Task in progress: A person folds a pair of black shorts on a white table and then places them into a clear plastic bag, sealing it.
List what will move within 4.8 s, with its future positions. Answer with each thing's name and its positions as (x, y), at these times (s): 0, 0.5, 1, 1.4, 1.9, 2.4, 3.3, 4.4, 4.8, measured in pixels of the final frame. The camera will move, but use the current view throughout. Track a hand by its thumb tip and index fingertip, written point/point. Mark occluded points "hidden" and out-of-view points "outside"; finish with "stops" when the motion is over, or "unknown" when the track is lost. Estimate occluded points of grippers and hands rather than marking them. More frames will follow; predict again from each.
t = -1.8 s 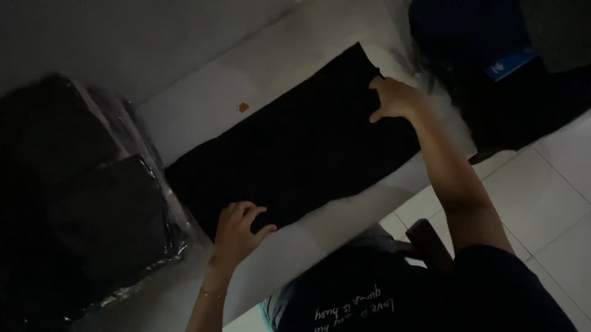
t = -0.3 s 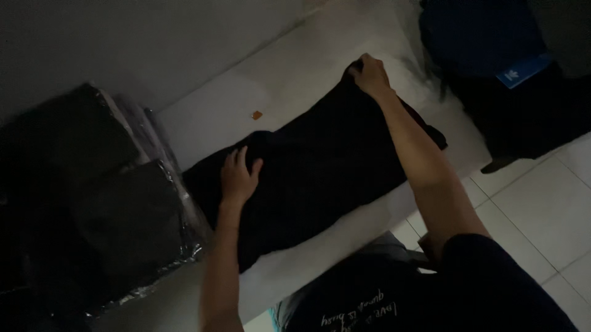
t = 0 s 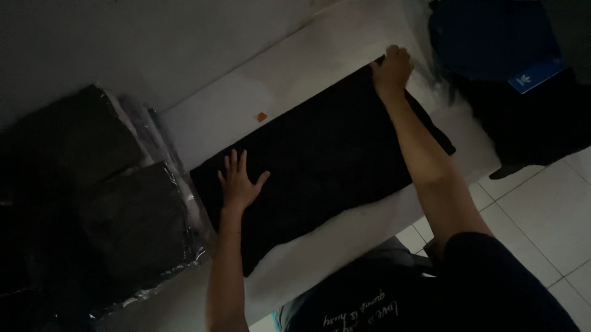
black shorts: (319, 164) (319, 163) (316, 159) (317, 158) (319, 154) (321, 155) (306, 170) (315, 166) (314, 165)
left hand: (269, 173)/(243, 150) (263, 171)/(243, 151) (267, 242)/(271, 240) (293, 226)/(289, 213) (297, 244)/(301, 237) (273, 248)/(262, 231) (413, 199)/(411, 171) (337, 212)/(350, 211) (362, 213)/(360, 209)
right hand: (372, 62)/(387, 51) (354, 86)/(359, 62) (355, 89)/(363, 66) (354, 88)/(362, 64) (355, 87)/(364, 60) (347, 211)/(311, 189) (354, 96)/(358, 74) (359, 90)/(360, 74) (359, 91)/(360, 73)

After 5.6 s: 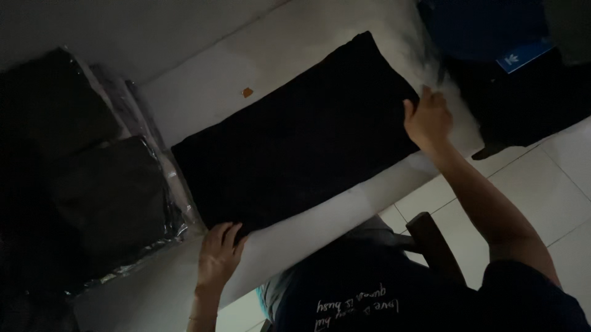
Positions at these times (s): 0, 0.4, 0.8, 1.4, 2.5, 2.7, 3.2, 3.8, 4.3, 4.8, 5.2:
black shorts: (299, 140) (297, 142) (308, 145) (306, 142) (301, 141) (299, 139) (287, 154) (285, 156) (275, 157) stops
left hand: (247, 237)/(239, 226) (241, 237)/(237, 227) (227, 143)/(216, 132) (233, 146)/(213, 133) (244, 244)/(245, 215) (293, 158)/(294, 137) (365, 60)/(377, 51) (340, 43)/(346, 41) (300, 81)/(298, 79) (320, 44)/(315, 50) (318, 45)/(310, 51)
right hand: (407, 101)/(425, 87) (404, 93)/(413, 83) (340, 70)/(326, 64) (316, 76)/(321, 52) (375, 89)/(380, 67) (390, 87)/(396, 77) (403, 115)/(409, 100) (403, 137)/(402, 112) (348, 183)/(349, 167) (315, 149)/(323, 150) (314, 141)/(319, 120)

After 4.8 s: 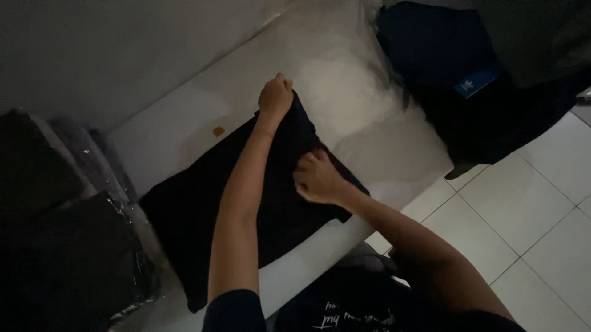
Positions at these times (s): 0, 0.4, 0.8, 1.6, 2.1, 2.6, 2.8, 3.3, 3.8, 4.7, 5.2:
black shorts: (251, 197) (252, 196) (253, 188) (269, 185) (224, 217) (219, 218) (231, 207) (257, 203) (260, 201) (246, 190) (250, 195)
left hand: (289, 80)/(285, 85) (288, 81)/(281, 86) (356, 189)/(344, 191) (347, 213)/(340, 201) (213, 300)/(215, 305) (209, 280)/(207, 284) (186, 266)/(171, 268) (185, 209)/(174, 212) (185, 211)/(174, 214) (238, 266)/(232, 261) (203, 282)/(201, 290)
right hand: (295, 181)/(304, 181) (293, 175)/(296, 153) (301, 94)/(302, 90) (295, 91)/(304, 86) (165, 179)/(171, 175) (204, 158)/(211, 144) (269, 164)/(277, 161) (262, 156)/(263, 124) (263, 142)/(275, 121) (320, 209)/(315, 197) (335, 186)/(333, 180)

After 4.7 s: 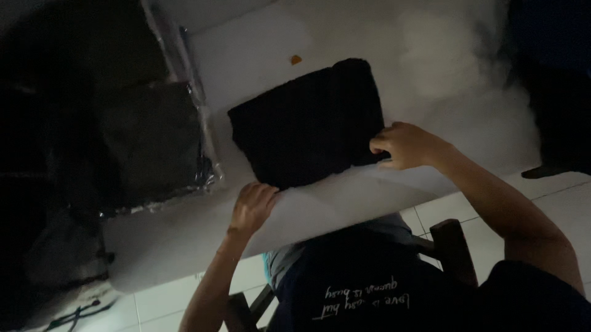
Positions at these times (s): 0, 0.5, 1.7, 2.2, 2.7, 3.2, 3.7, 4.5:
left hand: (281, 196)/(278, 189) (249, 197)/(246, 203) (236, 194)/(228, 180) (300, 120)/(282, 108) (326, 104)/(316, 83) stops
right hand: (379, 167)/(377, 154) (401, 150)/(400, 144) (275, 139)/(266, 112) (355, 66)/(367, 45) (378, 52)/(380, 53) (368, 60)/(373, 65) (370, 58)/(370, 65) (372, 118)/(392, 118)

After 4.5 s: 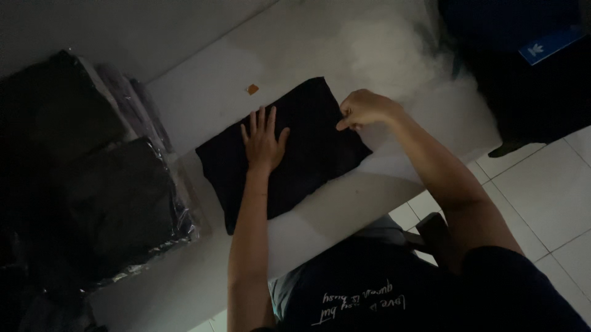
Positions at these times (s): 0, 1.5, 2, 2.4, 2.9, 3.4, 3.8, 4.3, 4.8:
left hand: (288, 129)/(274, 108) (328, 105)/(330, 98) (320, 89)/(308, 92) (322, 77)/(313, 79) (278, 132)/(265, 110) (316, 183)/(324, 165) (308, 197)/(326, 169) (295, 212)/(311, 180) (269, 153)/(254, 132)
right hand: (334, 130)/(353, 126) (340, 164)/(352, 152) (353, 153)/(354, 145) (334, 136)/(333, 124) (308, 129)/(317, 102) (317, 95)/(322, 88) (343, 171)/(341, 154) (360, 174)/(350, 164) (285, 157)/(277, 129)

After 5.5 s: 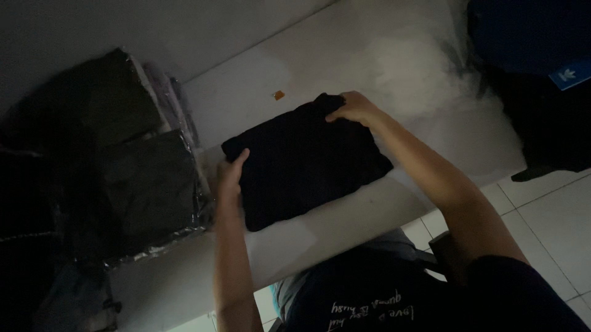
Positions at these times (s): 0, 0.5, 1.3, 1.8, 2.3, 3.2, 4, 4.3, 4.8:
black shorts: (305, 163) (299, 140) (314, 150) (314, 152) (317, 154) stops
clear plastic bag: hidden hidden hidden hidden hidden (419, 45) (424, 43) (415, 64) (303, 146)
left hand: (249, 150)/(236, 157) (244, 202)/(242, 180) (270, 209)/(270, 197) (273, 183)/(267, 185) (296, 156)/(277, 132) (355, 91)/(342, 74) (407, 74)/(408, 65) (385, 58)/(396, 44) (251, 166)/(265, 145)
right hand: (317, 123)/(333, 104) (375, 156)/(353, 133) (367, 166)/(358, 158) (359, 142)/(357, 140) (351, 90)/(360, 74) (380, 70)/(386, 54) (411, 63)/(406, 67) (446, 40)/(440, 39) (365, 80)/(356, 79)

